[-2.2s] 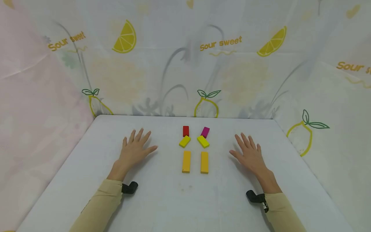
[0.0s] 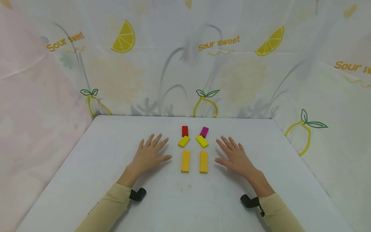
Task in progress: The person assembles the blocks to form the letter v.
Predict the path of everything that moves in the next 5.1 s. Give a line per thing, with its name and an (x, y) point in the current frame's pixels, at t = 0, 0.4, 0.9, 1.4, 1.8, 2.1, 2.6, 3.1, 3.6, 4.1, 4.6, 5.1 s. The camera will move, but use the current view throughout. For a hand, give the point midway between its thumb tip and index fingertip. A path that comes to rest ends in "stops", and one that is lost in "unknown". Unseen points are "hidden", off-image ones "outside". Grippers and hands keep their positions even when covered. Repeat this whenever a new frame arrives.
right hand: (213, 151) (210, 152) (207, 154) (206, 156) (204, 158) (202, 160) unknown

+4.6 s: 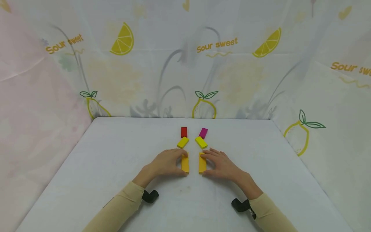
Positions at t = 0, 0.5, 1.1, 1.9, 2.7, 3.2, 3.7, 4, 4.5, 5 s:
long orange block: (185, 163) (185, 164) (185, 170) (187, 180) stops
left hand: (184, 167) (184, 167) (183, 173) (186, 183) stops

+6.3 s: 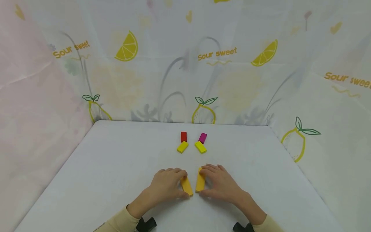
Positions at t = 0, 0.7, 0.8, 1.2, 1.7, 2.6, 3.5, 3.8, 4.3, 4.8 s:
left hand: (185, 189) (184, 188) (184, 188) (184, 188) (184, 189) (183, 188) (189, 195) (191, 200) (193, 203) (194, 204)
right hand: (196, 184) (194, 187) (194, 187) (195, 188) (195, 188) (195, 185) (198, 172) (200, 168) (204, 161) unknown

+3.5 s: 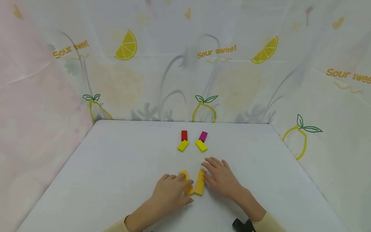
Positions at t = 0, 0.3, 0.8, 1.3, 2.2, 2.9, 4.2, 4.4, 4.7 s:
left hand: (189, 194) (192, 199) (194, 201) stops
right hand: (199, 171) (201, 167) (204, 160) unknown

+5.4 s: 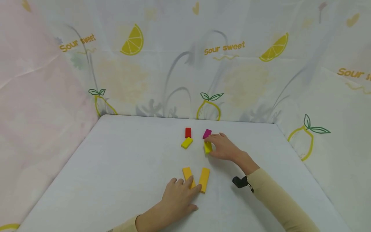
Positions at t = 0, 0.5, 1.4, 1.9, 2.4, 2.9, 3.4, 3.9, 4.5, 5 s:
short yellow block: (208, 147) (208, 149) (209, 153) (210, 155) (209, 157) (208, 159) stops
right hand: (204, 148) (203, 151) (204, 154) (205, 156) (205, 159) (203, 161) stops

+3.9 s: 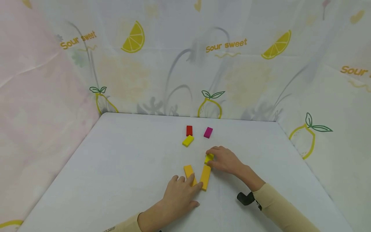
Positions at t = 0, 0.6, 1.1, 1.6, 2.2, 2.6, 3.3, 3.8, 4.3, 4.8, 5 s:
right hand: (204, 160) (204, 161) (204, 162) (204, 162) (205, 162) (204, 162) (208, 151) (208, 142) (209, 138) (211, 135) (210, 134)

